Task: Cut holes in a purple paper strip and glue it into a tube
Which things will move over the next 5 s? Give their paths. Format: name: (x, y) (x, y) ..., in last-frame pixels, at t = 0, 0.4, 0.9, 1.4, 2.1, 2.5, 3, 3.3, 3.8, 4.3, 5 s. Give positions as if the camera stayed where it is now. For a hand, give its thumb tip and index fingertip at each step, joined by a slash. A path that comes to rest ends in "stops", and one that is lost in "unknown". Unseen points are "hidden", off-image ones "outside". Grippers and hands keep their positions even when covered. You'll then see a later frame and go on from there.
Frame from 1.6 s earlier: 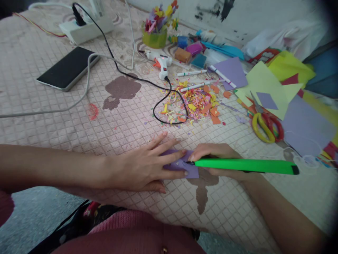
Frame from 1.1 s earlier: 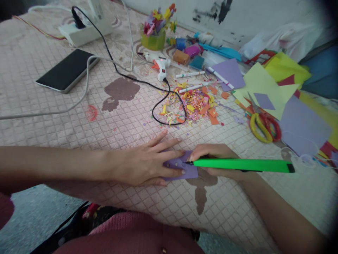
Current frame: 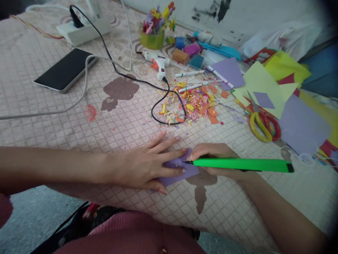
green utility knife: (240, 164) (240, 164) (239, 164) (240, 164) (243, 170) stops
purple paper strip with holes: (176, 167) (175, 172) (174, 173) (174, 176) (175, 179) (176, 179) (178, 181) (182, 181) (183, 180) (189, 181) (189, 180)
left hand: (165, 193)/(185, 174) (166, 196)/(185, 174) (165, 196)/(184, 174) (166, 196)/(184, 172) (164, 198)/(184, 172) (165, 201)/(184, 173) (164, 197)/(184, 174) (164, 199)/(185, 175) (163, 198)/(184, 174) stops

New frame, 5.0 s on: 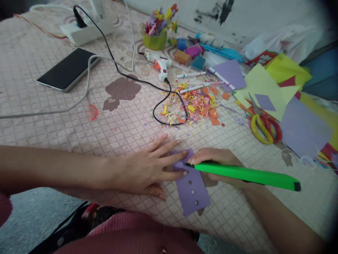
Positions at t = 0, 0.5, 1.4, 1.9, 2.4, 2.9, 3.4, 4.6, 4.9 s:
green utility knife: (245, 174) (245, 172) (243, 167) (245, 168) (243, 165) (244, 168) stops
purple paper strip with holes: (190, 181) (190, 182) (190, 182) (190, 182) (193, 181) (193, 181) (194, 180) (195, 177) (195, 176)

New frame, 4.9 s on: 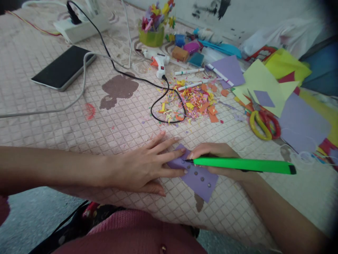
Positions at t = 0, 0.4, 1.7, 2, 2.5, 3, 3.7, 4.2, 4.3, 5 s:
green utility knife: (241, 164) (241, 165) (243, 167) (245, 169) (245, 168) (247, 174) (250, 178) (252, 185) stops
purple paper strip with holes: (194, 173) (194, 172) (193, 169) (193, 169) (193, 168) (192, 166) (191, 164) stops
right hand: (205, 170)/(192, 160) (204, 170)/(191, 160) (201, 169)/(191, 160) (199, 169)/(190, 161) (200, 169)/(191, 161) (198, 164)/(191, 161) stops

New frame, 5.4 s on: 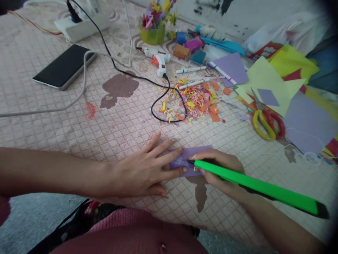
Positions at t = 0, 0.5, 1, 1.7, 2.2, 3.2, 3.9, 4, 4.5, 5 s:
green utility knife: (257, 186) (258, 188) (260, 193) (260, 183) (257, 188) (256, 166) (253, 165) (253, 165) (273, 170) (256, 172)
left hand: (167, 195)/(188, 171) (167, 195)/(187, 172) (168, 195)/(187, 172) (167, 194)/(187, 172) (168, 194)/(187, 172) (184, 170)/(184, 162) (188, 160)/(183, 162) (187, 160)/(183, 162) (178, 78)/(178, 80) (181, 158)/(177, 154)
right hand: (200, 165)/(193, 162) (199, 166)/(193, 162) (199, 166)/(193, 162) (200, 164)/(197, 161) (200, 164)/(194, 162) (205, 154)/(202, 150) (205, 153)/(204, 149) (205, 153)/(204, 148) (220, 151)/(220, 144) (210, 155)/(206, 149)

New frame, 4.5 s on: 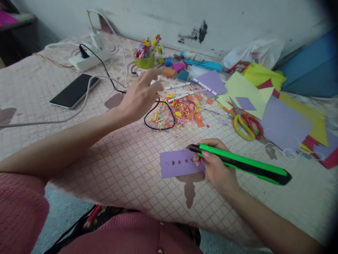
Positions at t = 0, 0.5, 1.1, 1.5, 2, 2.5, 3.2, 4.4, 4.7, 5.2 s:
green utility knife: (240, 162) (229, 165) (221, 161) (234, 178) (233, 191) (230, 198) (227, 196) (235, 185) (243, 180) (234, 173)
left hand: (162, 96)/(163, 96) (169, 159)/(166, 156) (166, 163)/(164, 159) (169, 169)/(170, 162) (158, 191)/(176, 173) (159, 191)/(175, 174) (159, 190)/(175, 174) stops
right hand: (201, 151)/(201, 145) (193, 155)/(191, 150) (190, 157)/(187, 151) (190, 164)/(184, 157) (189, 168)/(185, 160) (186, 169)/(182, 162) (184, 168)/(181, 161) (188, 163)/(186, 157) (194, 159)/(193, 152) (193, 160)/(190, 152)

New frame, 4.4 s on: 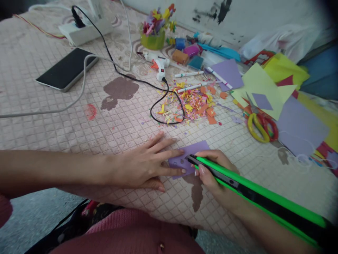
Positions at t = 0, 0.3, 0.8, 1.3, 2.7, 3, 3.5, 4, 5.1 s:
green utility knife: (260, 198) (268, 193) (259, 184) (268, 166) (254, 186) (255, 182) (248, 182) (247, 183) (248, 180)
right hand: (199, 165)/(197, 158) (206, 161)/(204, 152) (206, 162)/(203, 153) (219, 142)/(216, 137) (201, 164)/(197, 157) (200, 165)/(196, 159) (196, 165)/(191, 161) (195, 164)/(190, 161) (198, 165)/(189, 163)

